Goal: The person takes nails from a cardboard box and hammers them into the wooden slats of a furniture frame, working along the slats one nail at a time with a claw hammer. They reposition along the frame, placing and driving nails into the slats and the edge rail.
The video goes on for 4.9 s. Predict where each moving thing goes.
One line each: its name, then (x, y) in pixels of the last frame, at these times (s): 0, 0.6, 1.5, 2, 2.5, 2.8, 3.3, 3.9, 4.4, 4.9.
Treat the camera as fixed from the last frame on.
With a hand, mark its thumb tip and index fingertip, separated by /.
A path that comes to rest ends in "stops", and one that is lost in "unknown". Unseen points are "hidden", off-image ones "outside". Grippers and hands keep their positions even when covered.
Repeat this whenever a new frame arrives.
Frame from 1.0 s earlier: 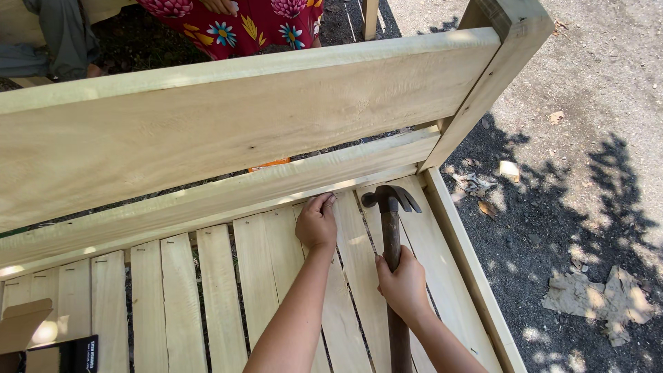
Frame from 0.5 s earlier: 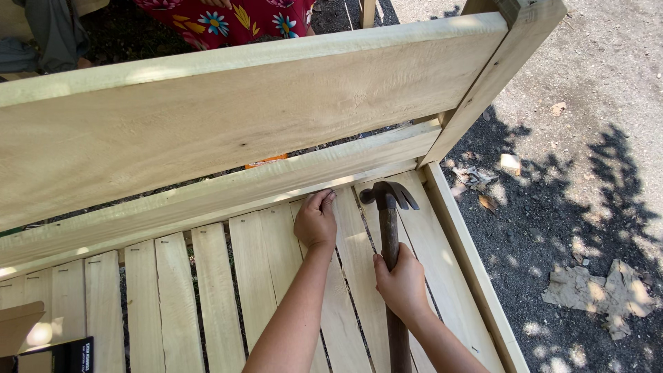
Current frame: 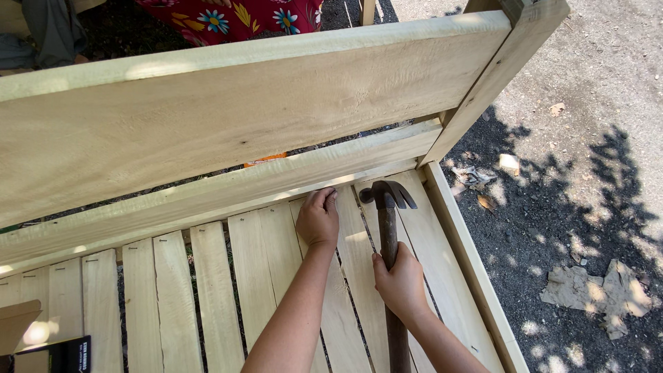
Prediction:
claw hammer with dark wooden handle: (390, 260) (386, 260) (382, 256) (382, 247) (385, 250) (368, 250) (168, 291) (126, 331) (188, 311) (381, 272)
small metal nail: hidden hidden hidden hidden hidden hidden hidden hidden (39, 305) (317, 211)
left hand: (333, 191)/(331, 190) (339, 195)/(336, 194) (342, 222)/(343, 214) (344, 226)/(346, 218) (342, 223)/(347, 216) (320, 244)/(318, 232) (22, 303)/(27, 294) (53, 315)/(55, 308) (44, 307)/(41, 295) (319, 211)/(316, 210)
right hand: (374, 254)/(385, 262) (369, 253)/(383, 268) (370, 253)/(385, 262) (366, 240)/(382, 249) (366, 231)/(382, 242) (350, 239)/(365, 254) (135, 298)/(162, 299) (87, 338)/(110, 338) (153, 315)/(172, 316) (360, 255)/(369, 262)

